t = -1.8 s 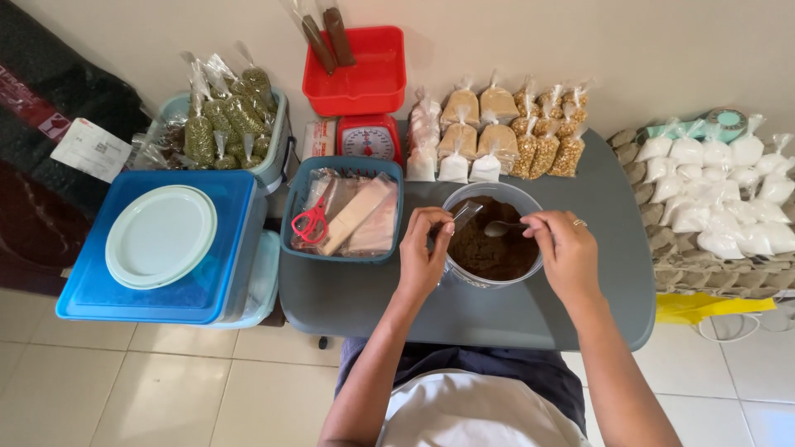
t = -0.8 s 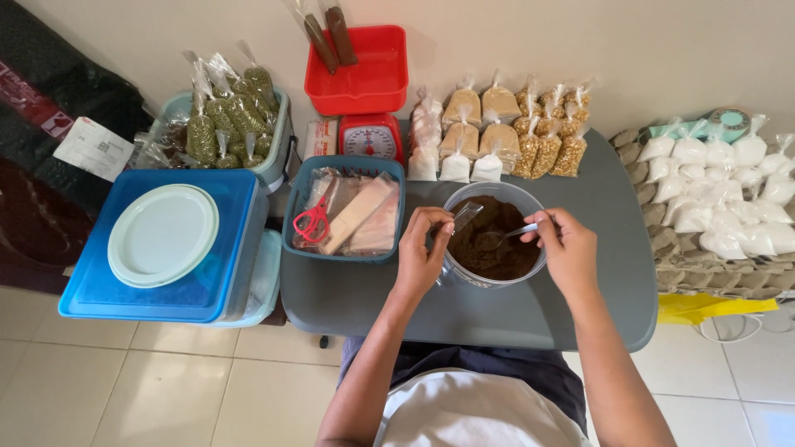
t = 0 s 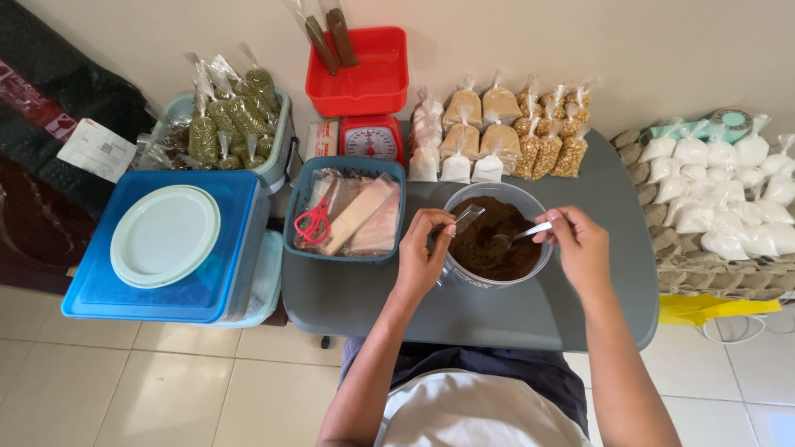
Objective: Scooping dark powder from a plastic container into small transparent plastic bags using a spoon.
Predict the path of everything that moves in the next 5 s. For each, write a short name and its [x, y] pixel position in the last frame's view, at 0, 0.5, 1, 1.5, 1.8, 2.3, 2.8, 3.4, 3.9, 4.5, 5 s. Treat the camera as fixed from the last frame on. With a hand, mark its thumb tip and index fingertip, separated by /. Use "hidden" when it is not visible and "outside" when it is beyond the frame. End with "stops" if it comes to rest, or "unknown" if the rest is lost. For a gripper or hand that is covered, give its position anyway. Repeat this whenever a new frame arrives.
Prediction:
metal spoon: [522, 233] [516, 236] [537, 222] [538, 204] [532, 205] [519, 211] [514, 209] [502, 212] [542, 196] [526, 229] [510, 236]
left hand: [451, 227]/[452, 227] [452, 228]/[453, 228] [453, 229]/[457, 230] [459, 232]/[461, 231] [461, 231]/[462, 231] [467, 229]/[467, 230] [472, 230]/[470, 226] [462, 221]/[466, 221] [455, 221]/[459, 221] stops
right hand: [552, 213]/[538, 221] [530, 218]/[524, 226] [582, 203]/[563, 208] [588, 178]/[568, 188] [580, 178]/[561, 189] [559, 182]/[542, 194] [529, 188]/[520, 199] [514, 210]/[511, 216] [603, 176]/[578, 187] [537, 219]/[556, 193] [483, 216]/[488, 207]

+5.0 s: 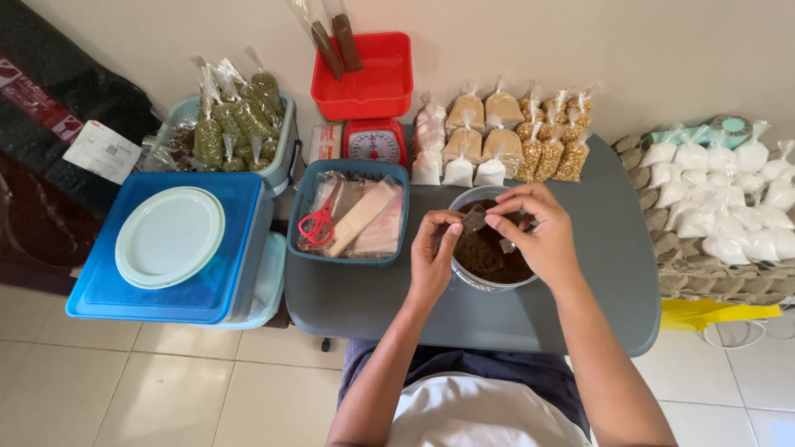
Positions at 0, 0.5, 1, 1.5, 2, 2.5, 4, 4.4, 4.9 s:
small clear plastic bag: [462, 227] [459, 218] [464, 206] [463, 206] [452, 232] [449, 222] [462, 225] [464, 224] [466, 234]
left hand: [457, 224]/[460, 223] [478, 248]/[445, 206] [466, 249]/[443, 225] [432, 238]/[450, 226] [447, 238]/[437, 215] [433, 229]/[435, 224] [460, 227]/[453, 226] [456, 229]/[461, 228] [458, 235]/[470, 229]
right hand: [487, 219]/[492, 210] [477, 190]/[481, 184] [502, 166]/[507, 163] [504, 168]/[504, 167] [463, 204]/[466, 197] [476, 216]/[480, 199] [501, 229]/[492, 220] [527, 234]/[520, 232] [536, 227]/[527, 230]

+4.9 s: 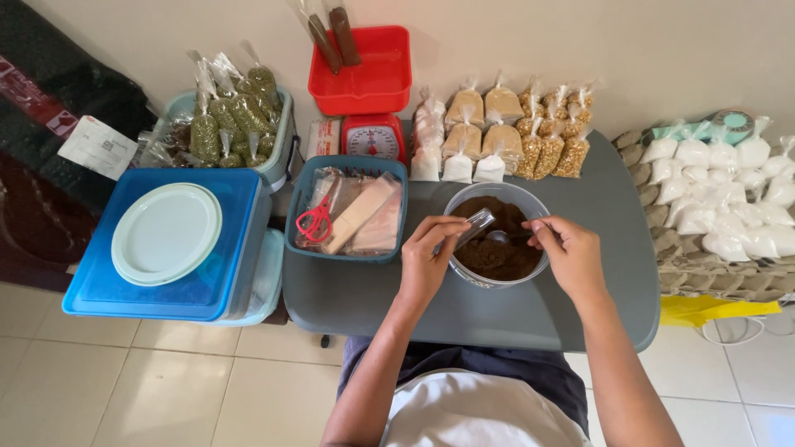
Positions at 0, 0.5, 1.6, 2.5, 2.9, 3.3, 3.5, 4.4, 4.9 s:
metal spoon: [520, 235] [519, 236] [524, 233] [549, 208] [545, 207] [555, 202] [557, 204] [549, 209] [550, 212]
left hand: [458, 231]/[470, 226] [465, 232]/[473, 224] [461, 231]/[473, 224] [464, 237]/[470, 227] [465, 236]/[470, 227] [460, 236]/[474, 227] [474, 241]/[480, 226] stops
right hand: [536, 224]/[527, 227] [532, 224]/[524, 230] [553, 217]/[539, 218] [595, 184]/[576, 192] [587, 182]/[566, 192] [599, 177]/[579, 186] [601, 179]/[582, 188] [592, 182]/[572, 194] [592, 184]/[571, 196]

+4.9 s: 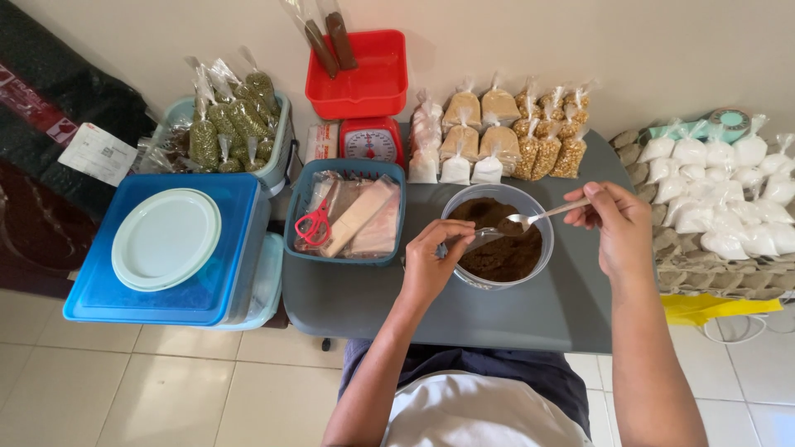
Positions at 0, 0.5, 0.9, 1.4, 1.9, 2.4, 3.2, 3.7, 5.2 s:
metal spoon: [547, 214] [543, 215] [547, 213] [552, 214] [540, 217] [523, 217] [507, 213] [524, 204] [509, 240]
small clear plastic bag: [473, 241] [474, 242] [474, 241] [474, 241] [474, 243] [475, 240] [465, 228] stops
left hand: [468, 239]/[473, 231] [473, 242]/[478, 232] [475, 239]/[474, 237] [471, 240]/[476, 233] [475, 241]/[479, 231] [478, 239]/[480, 230] [464, 229]/[464, 226] [462, 228]/[463, 227] [459, 224]/[461, 223]
right hand: [589, 185]/[569, 197] [582, 184]/[563, 196] [588, 183]/[571, 195] [594, 183]/[576, 196] [580, 186]/[561, 197] [554, 189]/[541, 200] [517, 208]/[510, 212] [557, 187]/[546, 193] [522, 226]/[515, 233]

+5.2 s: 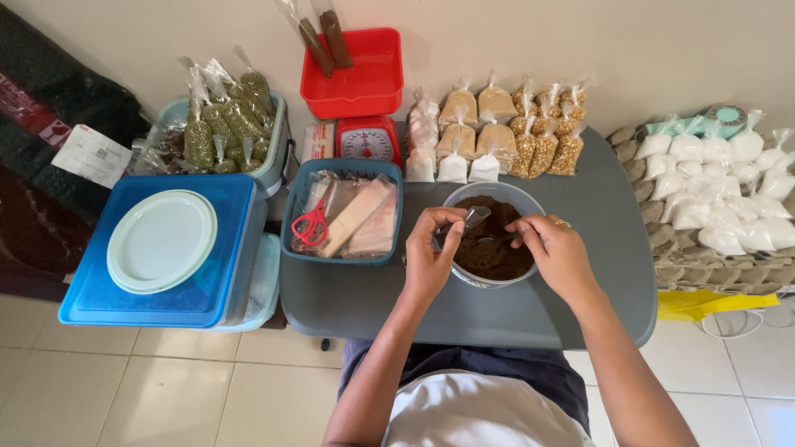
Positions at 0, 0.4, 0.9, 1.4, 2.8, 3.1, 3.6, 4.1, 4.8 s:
metal spoon: [507, 238] [518, 230] [556, 202] [540, 199] [508, 208] [508, 204] [507, 204] [508, 201] [523, 205]
small clear plastic bag: [462, 225] [462, 226] [466, 230] [466, 231] [472, 230] [473, 228] [466, 230] [461, 222] [415, 205]
left hand: [456, 223]/[458, 223] [458, 225]/[459, 224] [465, 230]/[466, 223] [467, 227]/[469, 224] [473, 228]/[473, 227] [473, 229]/[471, 227] [470, 230]/[468, 226] [460, 220]/[464, 218] [403, 203]/[407, 206]
right hand: [519, 224]/[512, 232] [551, 208]/[535, 216] [613, 179]/[589, 185] [585, 169]/[563, 179] [525, 183]/[514, 198] [525, 181]/[516, 194] [520, 186]/[514, 200] [522, 187]/[512, 196] [554, 185]/[539, 191]

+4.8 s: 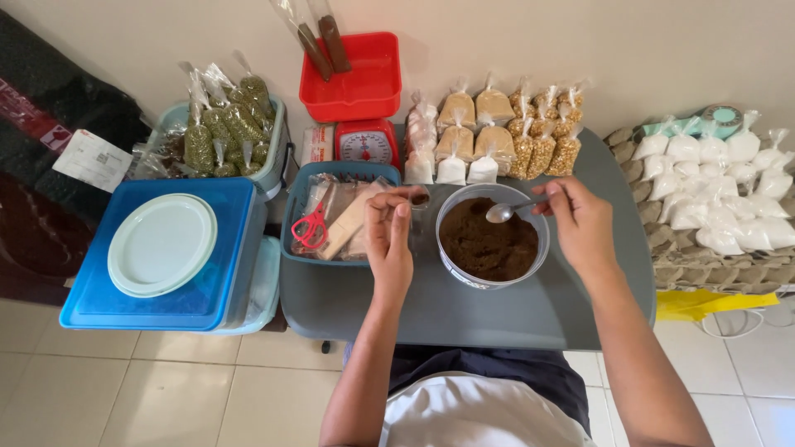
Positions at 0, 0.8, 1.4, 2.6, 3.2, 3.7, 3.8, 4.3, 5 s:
metal spoon: [522, 205] [498, 234] [507, 227] [536, 197] [522, 198] [507, 205] [501, 205] [496, 200] [512, 186]
small clear plastic bag: [414, 206] [451, 215] [450, 215] [461, 223] [468, 223] [470, 223] [468, 223] [461, 217] [452, 217]
left hand: [402, 204]/[406, 207] [445, 214]/[448, 215] [443, 215]/[446, 216] [464, 224]/[468, 216] [468, 223]/[470, 220] [469, 221]/[470, 219] [466, 220]/[467, 218] [456, 216]/[457, 216] [449, 213]/[450, 214]
right hand: [552, 185]/[537, 191] [506, 220]/[502, 228] [530, 209]/[517, 216] [585, 165]/[562, 177] [562, 165]/[543, 180] [523, 177]/[514, 191] [509, 185]/[503, 197] [505, 191]/[498, 199] [564, 176]/[536, 179]

